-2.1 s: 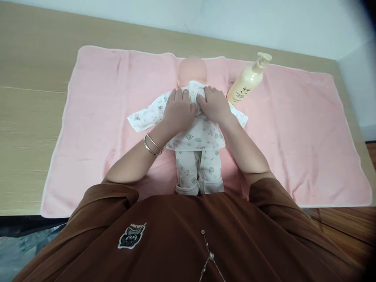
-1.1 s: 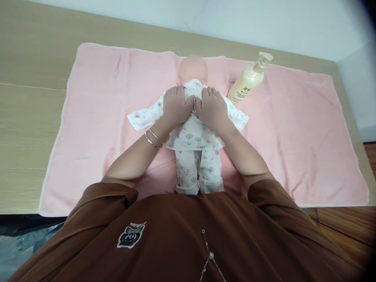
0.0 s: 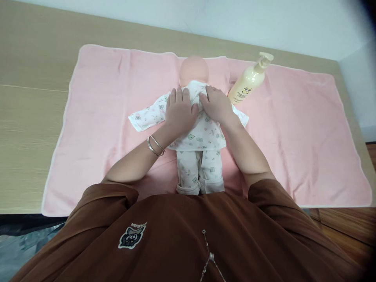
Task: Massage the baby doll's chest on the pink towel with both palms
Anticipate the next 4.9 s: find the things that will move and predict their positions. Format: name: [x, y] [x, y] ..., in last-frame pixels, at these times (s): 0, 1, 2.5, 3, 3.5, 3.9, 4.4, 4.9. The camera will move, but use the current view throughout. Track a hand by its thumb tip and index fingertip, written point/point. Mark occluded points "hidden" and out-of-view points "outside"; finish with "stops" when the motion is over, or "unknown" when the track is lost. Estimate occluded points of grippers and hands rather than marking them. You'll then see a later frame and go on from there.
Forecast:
left hand: [199, 103]/[190, 90] [185, 95]/[189, 96] [181, 76]/[174, 65] [183, 78]/[178, 66] [192, 90]/[193, 80] [225, 42]/[243, 53] [235, 47]/[244, 59] [203, 61]/[224, 63]
right hand: [202, 92]/[202, 95] [198, 105]/[202, 88] [191, 106]/[187, 88] [191, 105]/[187, 87] [228, 81]/[223, 61] [265, 60]/[269, 36] [255, 66]/[251, 55] [254, 64]/[252, 52]

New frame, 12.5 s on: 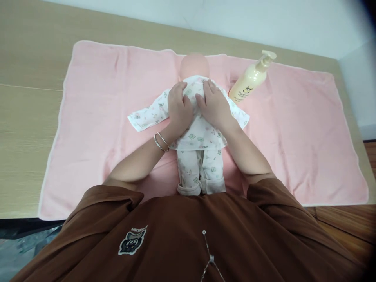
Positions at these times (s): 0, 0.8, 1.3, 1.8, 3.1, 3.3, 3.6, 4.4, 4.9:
left hand: [189, 91]/[188, 85] [197, 94]/[189, 84] [199, 93]/[186, 82] [200, 94]/[191, 88] [201, 93]/[194, 89] [200, 91]/[192, 91] [199, 93]/[191, 91] [196, 96]/[193, 94] [200, 98]/[193, 90]
right hand: [197, 97]/[201, 82] [200, 97]/[204, 88] [202, 102]/[203, 92] [204, 97]/[203, 96] [199, 96]/[200, 94] [198, 95]/[200, 91] [198, 95]/[201, 97] [200, 95]/[203, 92] [201, 94]/[201, 91]

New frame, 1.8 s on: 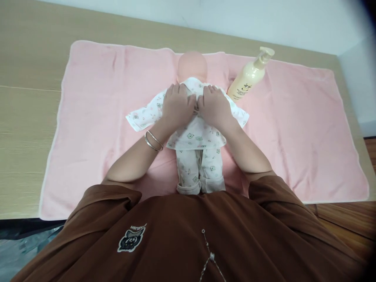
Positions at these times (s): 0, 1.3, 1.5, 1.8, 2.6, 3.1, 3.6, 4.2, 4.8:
left hand: [198, 93]/[188, 87] [199, 91]/[191, 88] [198, 90]/[190, 90] [196, 92]/[189, 90] [194, 95]/[191, 93] [198, 97]/[191, 89] [201, 100]/[190, 89] [199, 101]/[189, 89] [190, 88]/[188, 95]
right hand: [201, 96]/[201, 95] [197, 95]/[198, 93] [196, 94]/[198, 90] [196, 94]/[199, 96] [197, 94]/[201, 90] [199, 93]/[199, 90] [201, 90]/[201, 91] [201, 90]/[201, 91] [194, 101]/[197, 83]

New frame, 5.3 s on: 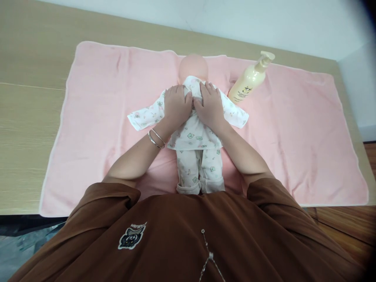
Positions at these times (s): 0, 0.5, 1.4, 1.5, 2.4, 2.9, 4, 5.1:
left hand: [190, 89]/[189, 93] [198, 96]/[193, 87] [191, 95]/[190, 93] [191, 93]/[190, 93] [195, 106]/[190, 91] [192, 99]/[190, 94] [175, 85]/[176, 76] [204, 62]/[209, 70]
right hand: [195, 99]/[199, 84] [202, 92]/[199, 90] [200, 100]/[203, 90] [198, 102]/[202, 91] [200, 92]/[203, 91] [202, 95]/[203, 93] [191, 104]/[182, 87] [303, 55]/[316, 18]

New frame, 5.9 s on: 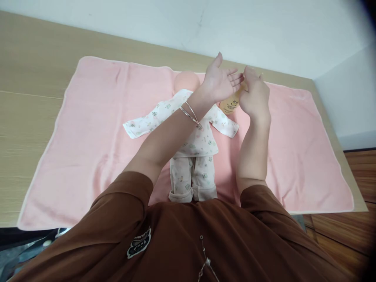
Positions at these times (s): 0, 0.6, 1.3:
left hand: [233, 62]/[246, 74] [164, 22]/[208, 44] [136, 34]/[182, 43]

